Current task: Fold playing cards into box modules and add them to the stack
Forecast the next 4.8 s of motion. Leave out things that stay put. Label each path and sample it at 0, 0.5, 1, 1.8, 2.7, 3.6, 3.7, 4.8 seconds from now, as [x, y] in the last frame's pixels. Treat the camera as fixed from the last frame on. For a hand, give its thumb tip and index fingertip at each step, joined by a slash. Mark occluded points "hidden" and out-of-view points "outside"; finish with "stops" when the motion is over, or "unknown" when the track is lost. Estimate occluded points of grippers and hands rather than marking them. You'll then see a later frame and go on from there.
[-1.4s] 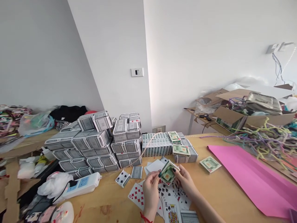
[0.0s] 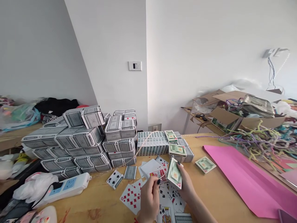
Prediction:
green card box: [175, 173] [170, 166] [167, 174] [168, 177] [166, 170] [166, 172] [166, 172] [166, 175]
clear plastic wrapper: [161, 177] [150, 206] [152, 212] [151, 219] hidden hidden hidden hidden
left hand: [158, 182]/[161, 188] [146, 174]/[145, 185] [162, 180]/[165, 182] [164, 182]/[167, 194] [156, 176]/[157, 173] [159, 177]/[160, 179] [159, 177]/[160, 179] [163, 180]/[166, 188]
right hand: [176, 165]/[174, 168] [175, 166]/[173, 168] [172, 170]/[168, 170] [171, 169]/[170, 172] [172, 170]/[168, 163] [174, 171]/[169, 171] [175, 169]/[170, 173] [172, 169]/[171, 176]

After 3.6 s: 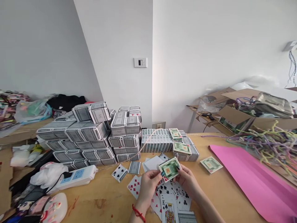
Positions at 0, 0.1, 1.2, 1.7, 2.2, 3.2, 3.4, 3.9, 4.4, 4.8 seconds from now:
green card box: [170, 169] [170, 169] [170, 172] [170, 173] [169, 173] [173, 163] [162, 175] [156, 172] [141, 170] [159, 177]
red advertising card: hidden hidden hidden hidden hidden hidden [189, 176] [199, 189] stops
left hand: [163, 173]/[164, 175] [163, 173]/[164, 175] [167, 177]/[169, 185] [167, 178]/[168, 189] [165, 178]/[163, 190] [160, 174]/[154, 168] [169, 182]/[159, 163] [162, 175]/[164, 179] [150, 167]/[146, 161] [160, 174]/[160, 167]
right hand: [178, 168]/[173, 169] [179, 167]/[174, 171] [176, 166]/[175, 173] [175, 167]/[174, 172] [177, 166]/[176, 169] [179, 164]/[176, 168] [171, 172]/[166, 173] [156, 189]/[157, 185] [162, 180]/[162, 184] [163, 177]/[165, 182]

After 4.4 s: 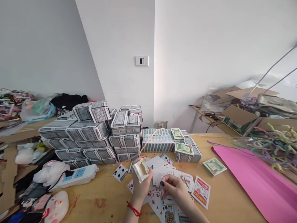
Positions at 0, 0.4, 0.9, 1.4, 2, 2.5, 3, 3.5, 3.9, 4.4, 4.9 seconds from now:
green card box: [141, 170] [160, 178] [169, 186] [163, 180] [168, 186] [155, 172] [160, 191] [161, 196] stops
left hand: [150, 168]/[147, 161] [160, 175]/[161, 168] [167, 182]/[172, 175] [165, 178]/[166, 169] [166, 181]/[171, 173] [160, 175]/[159, 168] [158, 175]/[170, 180] [156, 167]/[171, 193] [156, 168]/[173, 190] [156, 169]/[172, 192] [158, 170]/[175, 188]
right hand: [162, 181]/[163, 185] [164, 178]/[166, 183] [165, 180]/[169, 170] [169, 176]/[167, 175] [171, 179]/[174, 180] [169, 178]/[165, 174] [168, 176]/[167, 178] [168, 177]/[163, 177] [167, 176]/[166, 180] [166, 183]/[164, 182] [164, 185]/[166, 184]

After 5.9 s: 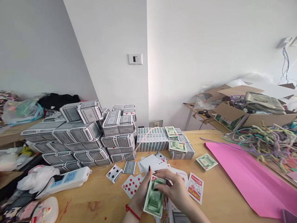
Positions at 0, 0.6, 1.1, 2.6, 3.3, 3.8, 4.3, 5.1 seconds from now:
green card box: [155, 196] [161, 173] [172, 145] [182, 165] [188, 150] [186, 144] [184, 139] [184, 139]
green card box: [178, 147] [178, 147] hidden [183, 170] [188, 156] [189, 149] [191, 142] [191, 142]
joker playing card: hidden hidden [180, 180] [180, 180] [180, 180] [180, 180] [180, 180] [162, 173]
deck of playing cards: hidden hidden [158, 177] [158, 177] [158, 177] [158, 177] [158, 177] [160, 185]
left hand: [152, 168]/[167, 183] [151, 164]/[159, 164] [156, 167]/[159, 166] [143, 167]/[144, 165] [142, 166]/[142, 163] [141, 166]/[141, 163] [145, 168]/[144, 165] [160, 180]/[159, 165]
right hand: [155, 189]/[154, 178] [160, 183]/[164, 158] [173, 145]/[180, 139] [185, 172]/[184, 162] [184, 157]/[184, 151] unknown

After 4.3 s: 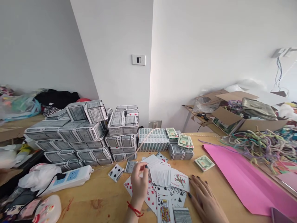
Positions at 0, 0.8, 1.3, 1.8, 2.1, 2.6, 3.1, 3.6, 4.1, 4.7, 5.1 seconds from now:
red advertising card: hidden hidden hidden hidden hidden [179, 168] [180, 170] [176, 187] [174, 181] [173, 184] [172, 182]
joker playing card: [180, 180] [163, 172] [164, 170] [165, 175] [165, 177] [157, 174] [148, 171] [167, 177] [171, 171] stops
deck of playing cards: [162, 176] [167, 185] [171, 194] stops
folded gray-backed playing card: [182, 216] [182, 216] [182, 216] [182, 216] [182, 216] [182, 216] [182, 216] [182, 216] [182, 216] [174, 205] [132, 167]
left hand: [148, 167]/[146, 164] [162, 179]/[160, 165] [153, 171]/[153, 168] [164, 182]/[163, 171] [166, 186]/[165, 173] [159, 175]/[163, 173] [150, 169]/[152, 168] [158, 176]/[167, 179] [177, 205]/[185, 199] [167, 202]/[174, 204] [122, 175]/[131, 165]
right hand: [191, 193]/[189, 179] [166, 176]/[165, 165] [172, 174]/[170, 163] [171, 178]/[167, 165] [176, 177]/[172, 162] [182, 172]/[177, 160] [182, 169]/[184, 158] [175, 172]/[170, 167] [177, 169]/[173, 163] stops

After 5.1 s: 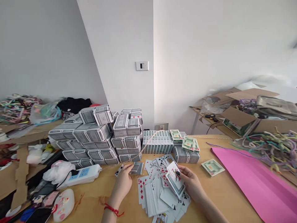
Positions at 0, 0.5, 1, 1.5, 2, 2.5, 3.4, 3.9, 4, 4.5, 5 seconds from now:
red advertising card: [176, 185] [170, 180] [164, 171] [159, 163] [162, 168] [167, 163] stops
joker playing card: [175, 174] [171, 168] [168, 157] [168, 164] [169, 168] [172, 162] stops
left hand: [127, 175]/[135, 166] [148, 170]/[151, 165] unknown
right hand: [179, 172]/[177, 168] [176, 165]/[177, 158] [171, 158]/[168, 156] [170, 161]/[167, 159] [168, 163]/[165, 163] [173, 160]/[171, 161] [169, 162]/[167, 161] stops

